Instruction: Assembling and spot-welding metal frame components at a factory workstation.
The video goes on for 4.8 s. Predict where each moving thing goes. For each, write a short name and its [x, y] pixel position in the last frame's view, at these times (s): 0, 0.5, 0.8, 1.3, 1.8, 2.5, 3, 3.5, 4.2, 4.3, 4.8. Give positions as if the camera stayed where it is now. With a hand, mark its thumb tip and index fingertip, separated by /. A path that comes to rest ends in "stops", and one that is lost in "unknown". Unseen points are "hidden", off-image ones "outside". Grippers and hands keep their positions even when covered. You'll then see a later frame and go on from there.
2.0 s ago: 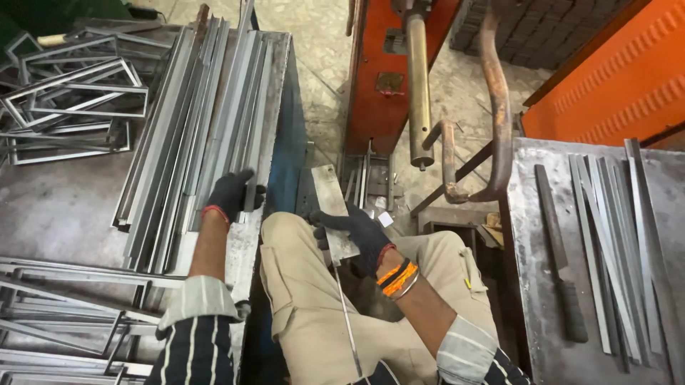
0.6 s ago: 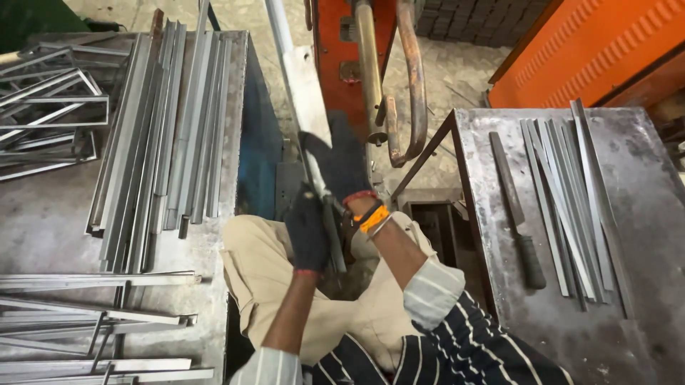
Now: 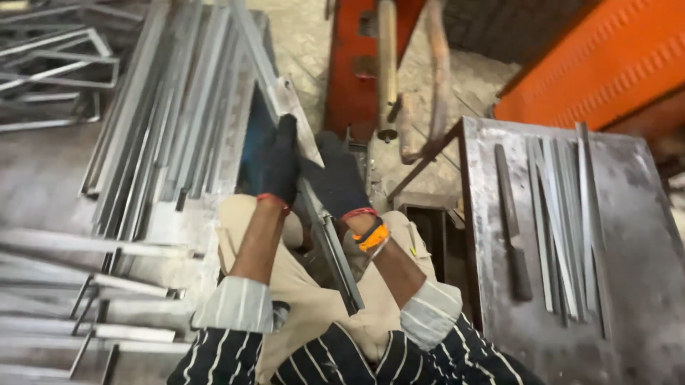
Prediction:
flat metal gauge plate with rod: [299, 126] [255, 169] [235, 175] [244, 186] [272, 158] [304, 149] [377, 175] [433, 195] [425, 185] [430, 186] [430, 196]
long metal angle strip: [294, 160] [251, 181] [232, 190] [245, 205] [271, 179] [303, 173] [368, 204] [416, 226] [415, 201] [418, 202] [418, 212]
rectangular metal frame with rail: [53, 280] [53, 280] [53, 280] [44, 282] [131, 167] [271, 168] [338, 188] [395, 200] [399, 185] [398, 184] [401, 191]
left hand: [291, 121]/[301, 125] [232, 140]/[257, 151] [205, 173]/[219, 187] [87, 267]/[91, 266] [93, 100]/[83, 88] [239, 100]/[237, 82] [319, 198]/[297, 149] [365, 203]/[355, 151] [365, 207]/[358, 156] [365, 205]/[354, 155] [369, 207]/[361, 153]
right hand: [303, 159]/[316, 138] [291, 193]/[259, 222] [277, 196]/[256, 237] [285, 212]/[262, 248] [303, 195]/[276, 223] [327, 208]/[306, 211] [390, 248]/[363, 235] [429, 268]/[386, 268] [416, 270]/[406, 239] [420, 269]/[410, 236] [425, 271]/[416, 236]

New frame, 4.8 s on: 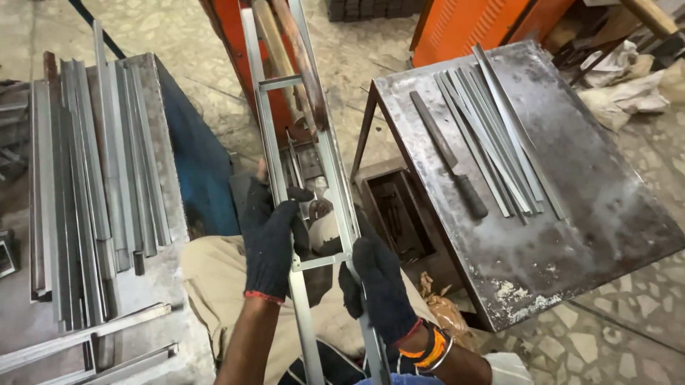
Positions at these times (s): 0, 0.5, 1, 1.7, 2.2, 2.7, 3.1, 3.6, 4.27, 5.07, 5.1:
flat metal gauge plate with rod: [342, 171] [344, 177] [337, 152] hidden hidden hidden hidden hidden [196, 246] [152, 269] [150, 261]
long metal angle strip: [337, 190] [341, 195] [334, 163] [329, 152] [320, 100] [321, 118] [319, 189] [314, 213] [166, 218] outside outside
rectangular metal frame with rail: [300, 180] [293, 185] [286, 144] [270, 109] [265, 65] [271, 87] [275, 180] [265, 224] [78, 261] outside outside
left hand: [291, 204]/[263, 155] [292, 209]/[265, 165] [286, 163]/[296, 155] [277, 145]/[275, 118] [270, 92]/[266, 71] [272, 101]/[274, 87] [272, 193]/[279, 190] [265, 242]/[269, 222] [117, 265]/[86, 243] outside outside
right hand: [360, 243]/[347, 213] [365, 250]/[352, 269] [351, 200]/[335, 181] [343, 199]/[334, 209] [323, 133]/[325, 113] [332, 140]/[327, 127] [313, 242]/[311, 220] [297, 304]/[298, 271] [216, 281]/[244, 268] [174, 285]/[172, 280] [175, 279]/[170, 273]

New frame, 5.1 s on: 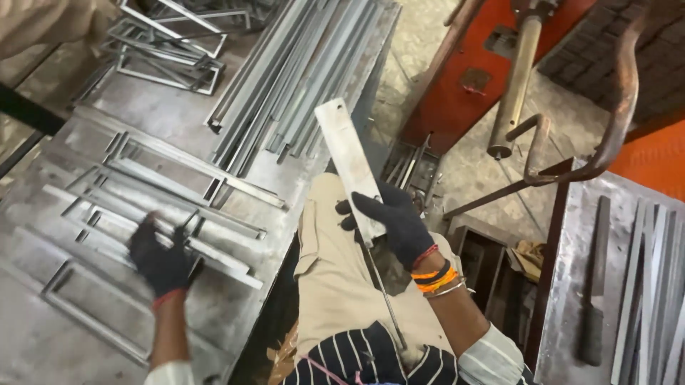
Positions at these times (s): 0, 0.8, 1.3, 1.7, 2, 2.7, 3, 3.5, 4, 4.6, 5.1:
flat metal gauge plate with rod: [350, 169] [402, 159] [409, 149] [432, 105] [429, 101] [398, 119] [380, 126] [340, 145] [351, 149] [407, 134] [443, 142]
long metal angle strip: hidden [349, 108] [385, 104] [418, 90] [419, 105] [375, 141] [362, 143] [339, 163] [347, 166] [403, 158] [431, 171]
rectangular metal frame with rail: hidden hidden [178, 182] [178, 182] [178, 182] [178, 182] [178, 182] [163, 185] [175, 152] [382, 133] [434, 152]
left hand: [182, 228]/[155, 217] [321, 169]/[320, 175] [379, 135]/[383, 136] [394, 166]/[398, 183] [373, 155]/[383, 163] [367, 93]/[378, 109] [354, 94]/[364, 111] [211, 179]/[218, 168] [194, 143]/[197, 146] [349, 77]/[335, 39] [394, 77]/[396, 52]
right hand: [360, 197]/[349, 188] [397, 168]/[394, 165] [403, 167]/[411, 166] [421, 132]/[428, 124] [416, 124]/[433, 115] [408, 163]/[399, 155] [407, 157]/[362, 181] [374, 176]/[341, 206] [379, 181]/[348, 210] [419, 203]/[387, 211] [449, 208]/[429, 210]

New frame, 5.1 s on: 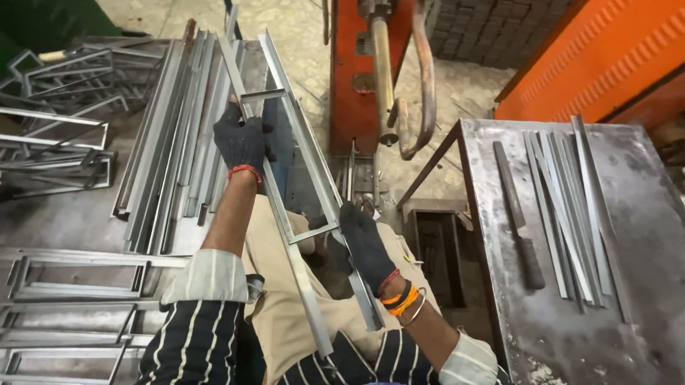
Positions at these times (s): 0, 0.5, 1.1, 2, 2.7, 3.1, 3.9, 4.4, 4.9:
flat metal gauge plate with rod: [318, 155] [387, 175] hidden hidden hidden hidden hidden hidden hidden
long metal angle strip: [319, 184] [375, 206] [412, 220] [408, 196] [408, 143] [415, 133] [412, 145] [410, 162] [409, 161]
rectangular metal frame with rail: [284, 173] [363, 191] [411, 217] [421, 180] [424, 133] [440, 115] [425, 109] [425, 116] [426, 117]
left hand: [253, 116]/[247, 94] [331, 193]/[315, 151] [366, 211]/[357, 163] [368, 185]/[366, 147] [372, 132]/[377, 131] [380, 124]/[382, 125] [375, 129]/[380, 131] [374, 141]/[378, 142] [373, 144]/[376, 145]
right hand: [345, 211]/[334, 219] [389, 254]/[368, 279] [416, 289]/[389, 305] [418, 247]/[402, 219] [412, 187]/[414, 167] [414, 162]/[411, 149] [415, 167]/[414, 150] [412, 188]/[419, 169] [410, 189]/[413, 168]

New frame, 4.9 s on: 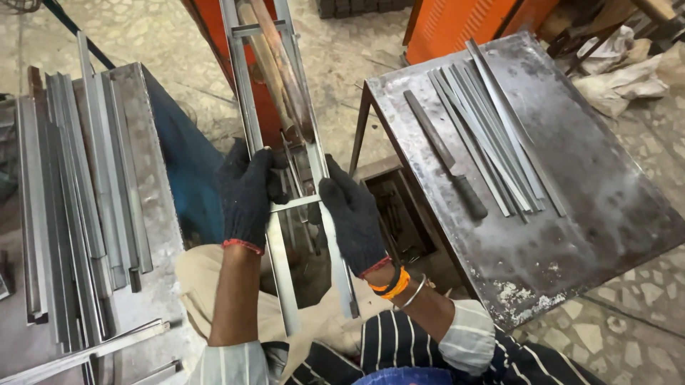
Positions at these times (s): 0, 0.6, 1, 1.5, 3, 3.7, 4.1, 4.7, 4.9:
flat metal gauge plate with rod: hidden hidden hidden hidden [205, 325] [192, 317] [175, 274] [238, 219] [231, 226]
long metal angle strip: [315, 152] [316, 131] [316, 112] [320, 171] [140, 284] outside stops
rectangular metal frame with rail: [272, 123] [274, 111] [277, 90] [278, 158] [89, 303] outside outside stops
left hand: [266, 150]/[272, 149] [264, 131]/[272, 134] [268, 113]/[272, 116] [265, 184]/[270, 170] [93, 327]/[94, 320] outside outside [144, 269]/[138, 285] [137, 252]/[128, 259]
right hand: [321, 185]/[321, 159] [322, 164]/[322, 148] [325, 146]/[321, 141] [325, 232]/[316, 224] [216, 343]/[233, 348] [197, 329]/[197, 323] [187, 289]/[183, 283] [244, 234]/[242, 226] [240, 241]/[237, 232]

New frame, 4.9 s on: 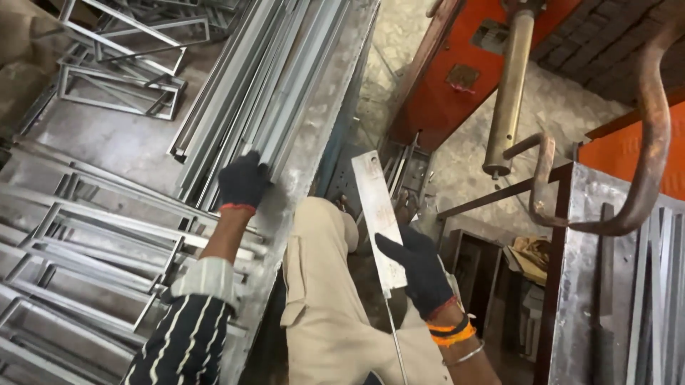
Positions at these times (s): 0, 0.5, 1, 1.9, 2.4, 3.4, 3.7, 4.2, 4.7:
flat metal gauge plate with rod: [379, 220] [385, 220] [384, 227] [389, 233] [384, 215] [323, 211] [298, 216] [336, 224] [370, 198]
long metal angle strip: [287, 80] [290, 72] [297, 77] [297, 97] [358, 151] [317, 229] [296, 237] [337, 250] [368, 241]
rectangular metal frame with rail: [109, 237] [109, 237] [109, 237] [109, 237] [109, 237] [109, 237] [109, 237] [108, 247] [330, 193]
left hand: [267, 166]/[256, 165] [267, 153]/[257, 148] [278, 150]/[271, 147] [282, 214]/[264, 178] [352, 188]/[365, 190] [302, 172]/[320, 187] [267, 179]/[282, 204] [153, 224]/[159, 217] [298, 125]/[280, 83]
right hand: [381, 241]/[376, 228] [386, 238]/[381, 225] [383, 244]/[378, 241] [388, 253]/[378, 243] [379, 242]/[390, 237] [353, 247]/[323, 267] [342, 239]/[306, 280] [372, 259]/[340, 288] [393, 268]/[353, 290]

